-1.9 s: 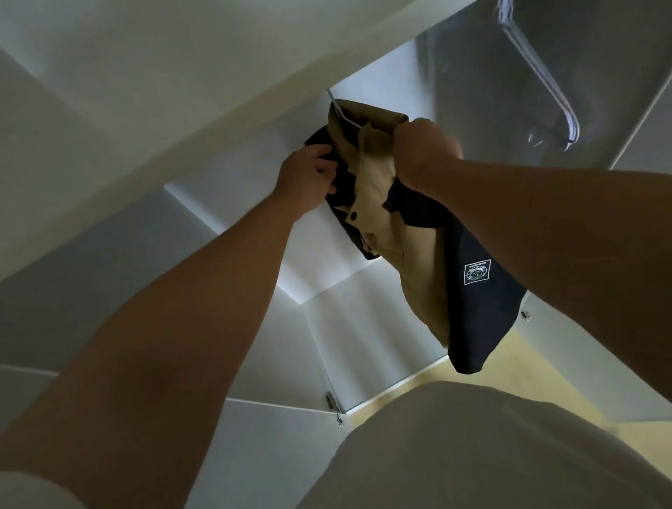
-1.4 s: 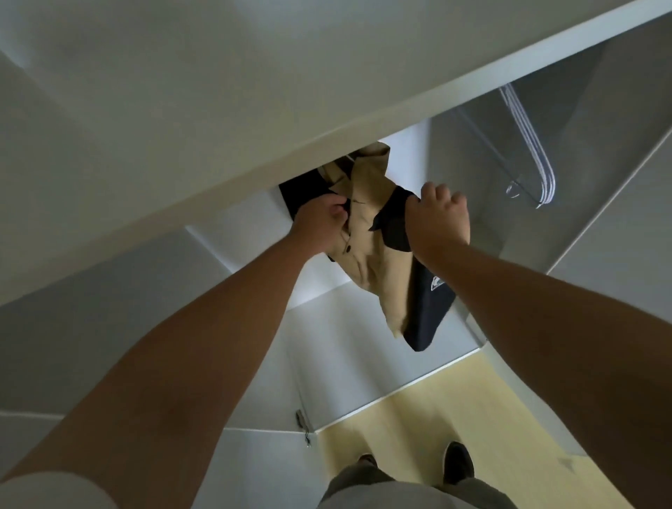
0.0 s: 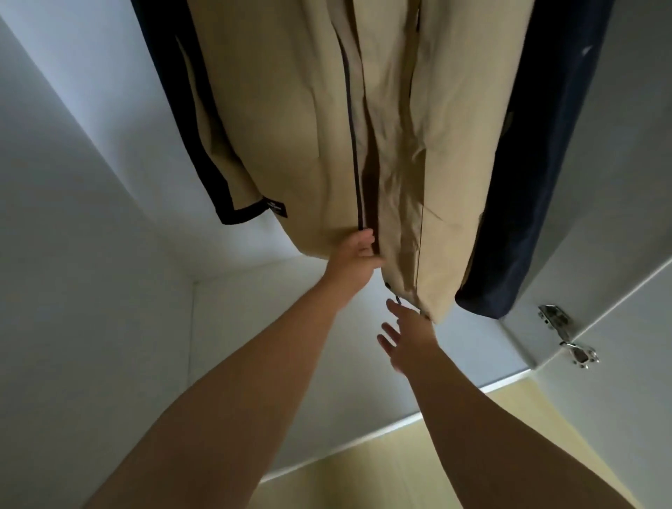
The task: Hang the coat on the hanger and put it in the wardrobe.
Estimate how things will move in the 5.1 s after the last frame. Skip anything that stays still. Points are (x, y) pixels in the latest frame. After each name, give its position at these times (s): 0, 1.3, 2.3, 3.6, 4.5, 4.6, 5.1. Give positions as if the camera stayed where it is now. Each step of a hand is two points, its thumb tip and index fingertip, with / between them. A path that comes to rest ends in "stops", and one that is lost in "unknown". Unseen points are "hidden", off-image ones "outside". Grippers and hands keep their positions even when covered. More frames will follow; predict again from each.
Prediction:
tan and black jacket: (368, 94) (358, 102) (360, 129) (349, 156) stops
left hand: (386, 262)/(377, 237) (393, 283)/(388, 263) (294, 273)/(296, 279) (338, 301)/(335, 309) (336, 294)/(336, 294) (336, 294)/(335, 294) (347, 304)/(340, 298)
right hand: (382, 303)/(403, 304) (385, 305)/(397, 302) (379, 328)/(379, 332) (359, 317)/(356, 318) (360, 308)/(358, 314) (357, 310)/(357, 317) (349, 335)/(347, 326)

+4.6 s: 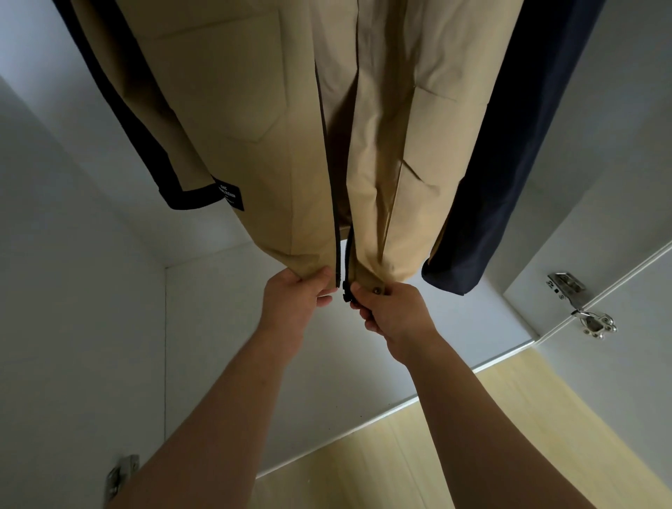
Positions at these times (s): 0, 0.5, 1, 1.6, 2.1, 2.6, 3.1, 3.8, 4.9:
tan and black jacket: (336, 94) (340, 94) (335, 88) (335, 90) (340, 94) (337, 95) (336, 96) (343, 98) (346, 104)
left hand: (329, 269)/(327, 269) (342, 280)/(334, 273) (342, 270)/(334, 264) (342, 273)/(334, 267) (340, 275)/(333, 271) (338, 274)/(332, 269) (338, 271)/(333, 264) (336, 281)/(335, 270) (343, 284)/(337, 274)
right hand: (354, 286)/(354, 295) (347, 315)/(343, 305) (369, 303)/(357, 294) (358, 287)/(354, 283) (351, 285)/(345, 283) (331, 324)/(342, 299) (342, 293)/(357, 296) (348, 304)/(359, 300) (348, 300)/(361, 298)

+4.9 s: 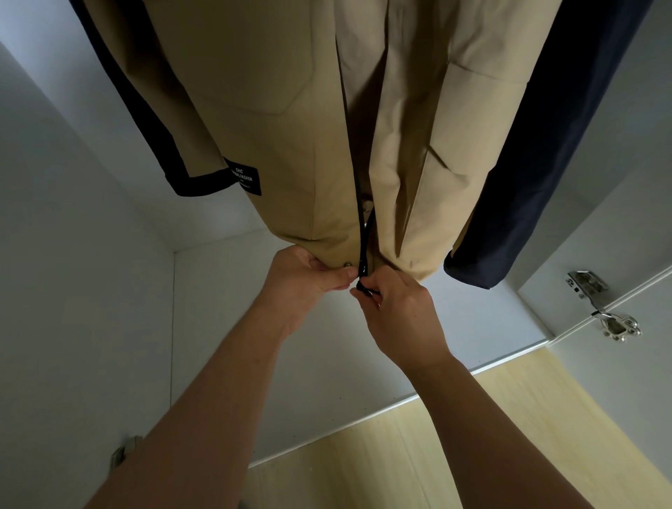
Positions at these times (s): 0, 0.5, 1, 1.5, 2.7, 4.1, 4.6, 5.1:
tan and black jacket: (362, 84) (370, 85) (369, 85) (370, 81) (376, 41) outside outside outside
left hand: (353, 275)/(346, 265) (355, 280)/(349, 277) (358, 270)/(353, 262) (356, 273)/(351, 274) (363, 278)/(354, 278) (370, 25)/(353, 57) outside outside
right hand: (357, 292)/(371, 291) (356, 288)/(374, 292) (356, 285)/(377, 299) (367, 284)/(382, 294) (373, 237)/(367, 268) outside unknown

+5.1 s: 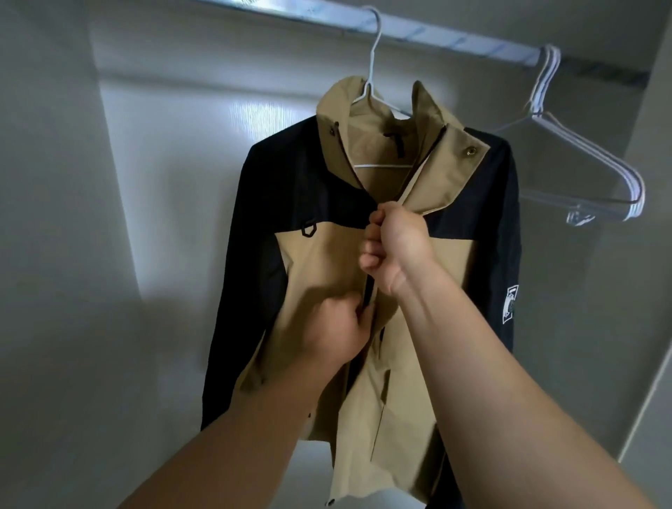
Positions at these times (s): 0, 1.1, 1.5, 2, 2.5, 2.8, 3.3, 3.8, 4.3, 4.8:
tan and black jacket: (373, 299) (358, 303) (350, 291) (348, 294) (354, 300) (348, 301) (335, 297) (345, 294) (350, 294) (350, 294)
left hand: (371, 301)/(361, 314) (348, 156)/(333, 149) (376, 159)/(354, 123) (344, 137)/(350, 127) (353, 135)/(357, 131) (351, 129)/(355, 133) (339, 134)/(343, 123) (324, 129)/(334, 113) (313, 151)/(325, 122) (308, 401)/(306, 388)
right hand: (379, 218)/(379, 220) (390, 157)/(419, 169) (398, 154)/(402, 124) (373, 143)/(370, 141) (364, 131)/(368, 125) (361, 126)/(364, 109) (350, 135)/(365, 123) (357, 137)/(368, 143) (360, 155)/(371, 136) (364, 375)/(367, 372)

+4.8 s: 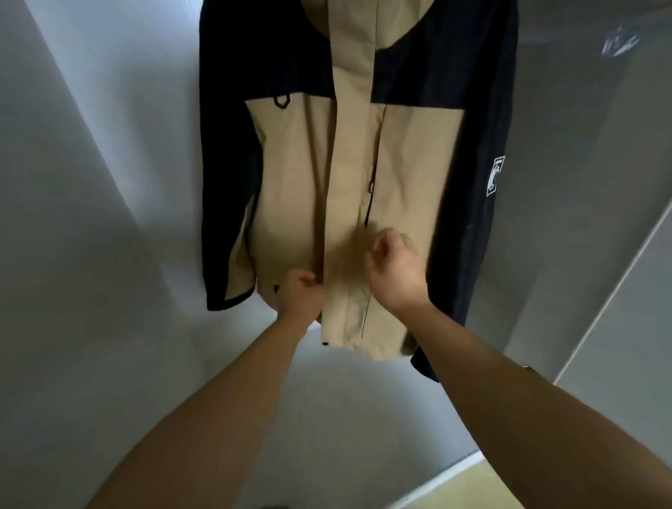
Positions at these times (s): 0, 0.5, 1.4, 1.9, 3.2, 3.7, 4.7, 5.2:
tan and black jacket: (352, 173) (357, 193) (365, 242) (354, 246) (352, 257) (352, 252) (353, 249) (350, 197)
left hand: (320, 289)/(316, 278) (339, 339)/(326, 328) (352, 379)/(348, 382) (348, 383)/(349, 389) (356, 406)/(355, 407) (358, 410)/(359, 411) (338, 394)/(350, 405) (333, 373)/(331, 381)
right hand: (373, 253)/(376, 249) (358, 375)/(360, 364) (379, 377)/(382, 381) (363, 395)/(380, 378) (367, 408)/(359, 401) (363, 413)/(360, 411) (360, 393)/(362, 408) (381, 368)/(379, 379)

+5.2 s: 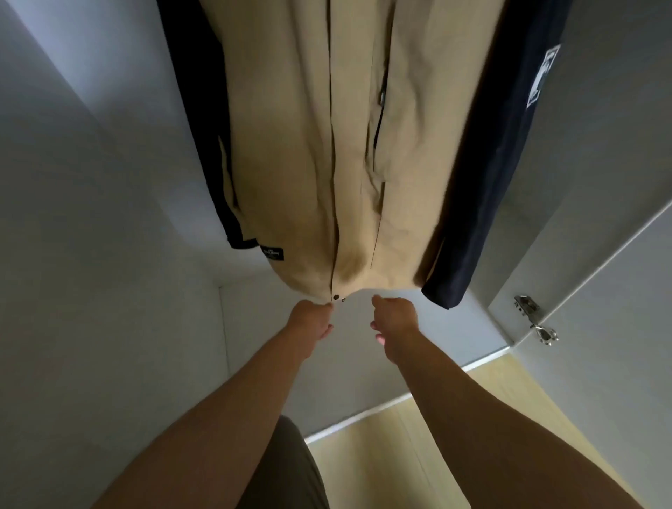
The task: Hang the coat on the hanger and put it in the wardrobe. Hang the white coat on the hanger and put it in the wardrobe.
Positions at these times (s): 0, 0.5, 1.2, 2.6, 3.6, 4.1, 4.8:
tan and black jacket: (357, 115) (357, 115) (357, 116) (146, 165) hidden hidden hidden
left hand: (331, 303)/(329, 310) outside outside outside unknown
right hand: (377, 301)/(374, 311) outside outside outside unknown

